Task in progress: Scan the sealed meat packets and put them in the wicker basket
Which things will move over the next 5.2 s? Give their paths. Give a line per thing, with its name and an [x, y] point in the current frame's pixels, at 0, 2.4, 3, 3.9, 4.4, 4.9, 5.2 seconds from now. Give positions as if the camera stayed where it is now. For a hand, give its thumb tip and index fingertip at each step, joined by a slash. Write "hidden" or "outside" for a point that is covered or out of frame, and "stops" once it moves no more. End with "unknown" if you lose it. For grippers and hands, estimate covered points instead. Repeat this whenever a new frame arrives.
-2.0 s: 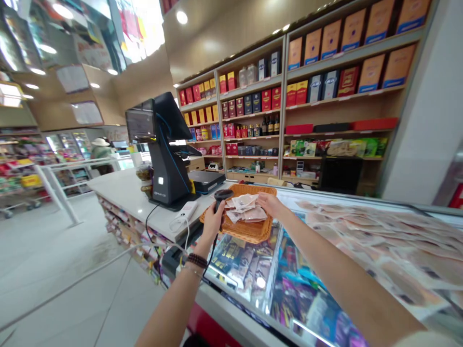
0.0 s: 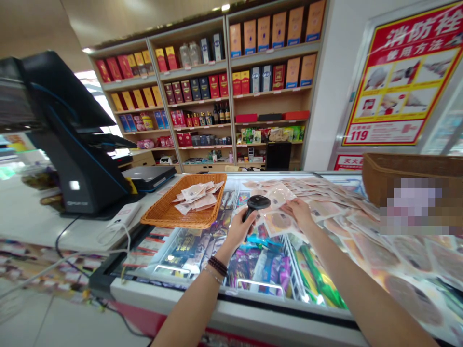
black handheld barcode scanner: [257, 204] [209, 180] [251, 201] [255, 206] [260, 207] [261, 207] [257, 203]
sealed meat packet: hidden [247, 216] [275, 217] [275, 205] [278, 195] stops
left hand: [260, 211]/[253, 219] [212, 182]/[210, 194] [256, 204]/[250, 215] [258, 210]/[253, 220] [262, 215]/[256, 223] [261, 215]/[256, 224] [258, 210]/[253, 219]
right hand: [280, 200]/[291, 201] [265, 182]/[269, 184] [273, 218]/[277, 209] [277, 200]/[285, 201] [279, 195]/[288, 200] unknown

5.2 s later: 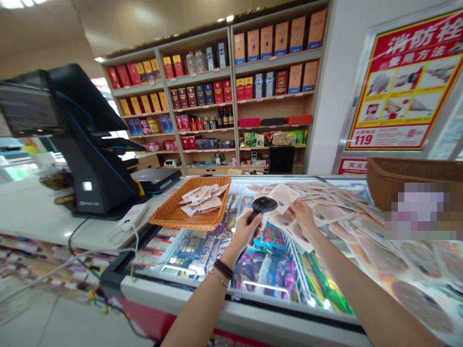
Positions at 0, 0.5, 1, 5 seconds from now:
black handheld barcode scanner: [263, 205] [203, 179] [164, 191] [223, 185]
sealed meat packet: [283, 198] [232, 179] [194, 193] hidden
left hand: [265, 213]/[259, 222] [206, 183]/[206, 195] [168, 192]/[169, 204] [224, 189]/[224, 201]
right hand: [284, 199]/[293, 203] [241, 180]/[248, 183] [207, 188]/[209, 183] [257, 192]/[263, 192]

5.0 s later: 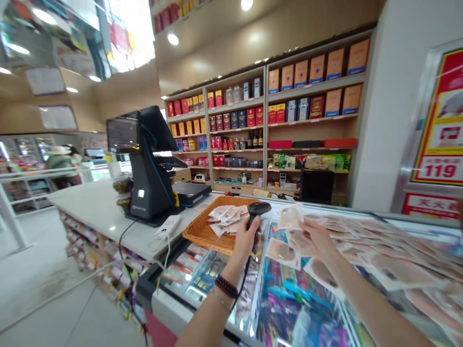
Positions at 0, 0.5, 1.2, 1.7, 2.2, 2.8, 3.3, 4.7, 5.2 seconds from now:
black handheld barcode scanner: [258, 210] [204, 206] [266, 215] [293, 240] [300, 243] [303, 247] [300, 242] [229, 209] [282, 227]
sealed meat packet: [292, 218] [231, 212] hidden hidden hidden hidden hidden hidden hidden
sealed meat packet: [323, 275] [323, 275] [323, 275] [327, 268] [341, 251] [334, 245] [337, 244] hidden hidden
left hand: [260, 215]/[256, 226] [206, 209]/[206, 221] [271, 218]/[265, 230] [299, 243]/[290, 256] [303, 250]/[295, 260] [307, 255]/[297, 264] [306, 251]/[296, 261] [229, 213]/[225, 224] [287, 231]/[279, 243]
right hand: [293, 222]/[299, 223] [237, 206]/[242, 203] [328, 235]/[331, 240] [322, 266]/[331, 256] [341, 244]/[347, 246] [330, 243]/[338, 244] [334, 244]/[341, 246] [282, 213]/[284, 215] [306, 239]/[313, 237]

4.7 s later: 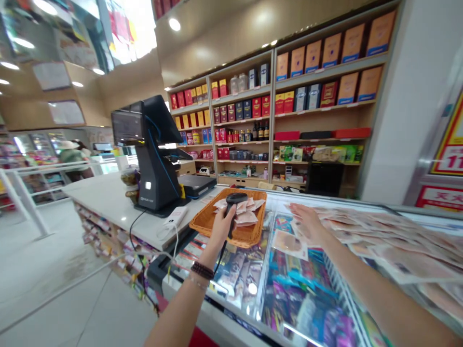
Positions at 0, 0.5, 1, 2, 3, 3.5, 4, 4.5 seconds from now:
black handheld barcode scanner: [235, 200] [289, 219] [291, 226] [294, 225] [283, 211] [216, 192] [212, 200] [270, 207]
sealed meat packet: hidden [314, 232] [313, 235] [326, 227] [323, 219] [256, 193] hidden hidden
left hand: [235, 203]/[231, 215] [294, 222]/[286, 234] [296, 228]/[288, 242] [298, 231]/[291, 243] [286, 216]/[280, 229] [220, 194]/[218, 207] [216, 202]/[213, 215] [276, 211]/[267, 223]
right hand: [289, 205]/[291, 206] [313, 231]/[321, 229] [307, 241]/[313, 229] [333, 228]/[338, 229] [326, 216]/[336, 221] [254, 191]/[260, 190] [262, 199]/[260, 200] [320, 231]/[322, 229]

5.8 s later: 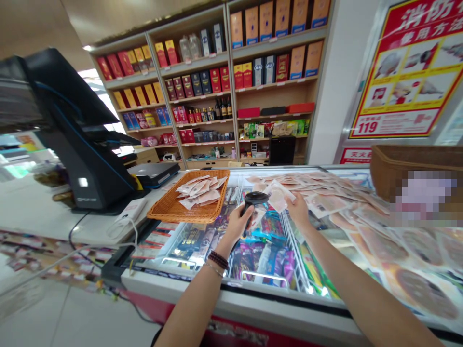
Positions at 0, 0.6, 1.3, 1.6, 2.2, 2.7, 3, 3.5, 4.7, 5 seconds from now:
black handheld barcode scanner: [255, 200] [236, 183] [150, 186] [151, 189] [218, 184] [254, 199] [259, 201] [262, 203] [154, 188] [151, 196]
sealed meat packet: [279, 196] [277, 188] [189, 179] hidden hidden hidden hidden hidden hidden hidden
sealed meat packet: [255, 218] [255, 218] hidden hidden [250, 215] [276, 196] [276, 192] [277, 191] [189, 194] [187, 202]
left hand: [256, 205]/[251, 215] [237, 188]/[235, 200] [150, 188]/[154, 202] [153, 191]/[156, 205] [221, 186]/[218, 198] [258, 201]/[251, 213] [262, 206]/[254, 217] [263, 209]/[255, 219] [156, 191]/[158, 206] [156, 198]/[156, 213]
right hand: [283, 194]/[286, 197] [280, 192]/[286, 191] [199, 177]/[204, 171] [209, 180]/[211, 175] [246, 212]/[250, 203] [279, 195]/[281, 191] [275, 194]/[279, 190] [275, 193]/[277, 190] [193, 196]/[194, 189] [210, 194]/[207, 187]

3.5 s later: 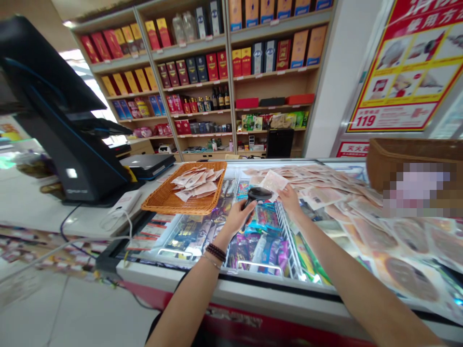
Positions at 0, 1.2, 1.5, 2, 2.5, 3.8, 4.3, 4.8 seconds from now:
black handheld barcode scanner: [258, 195] [147, 180] [144, 187] [198, 182] [244, 178] [244, 184] stops
sealed meat packet: [273, 183] [183, 186] [182, 194] stops
sealed meat packet: hidden hidden hidden hidden hidden [273, 196] [267, 183] hidden
left hand: [260, 200]/[251, 211] [148, 183]/[152, 198] [148, 189]/[150, 205] unknown
right hand: [271, 185]/[274, 182] [189, 188]/[189, 181] [206, 186]/[203, 179] [305, 168]/[304, 162] [357, 199]/[361, 196] [266, 200]/[270, 190] [268, 176]/[272, 176] unknown

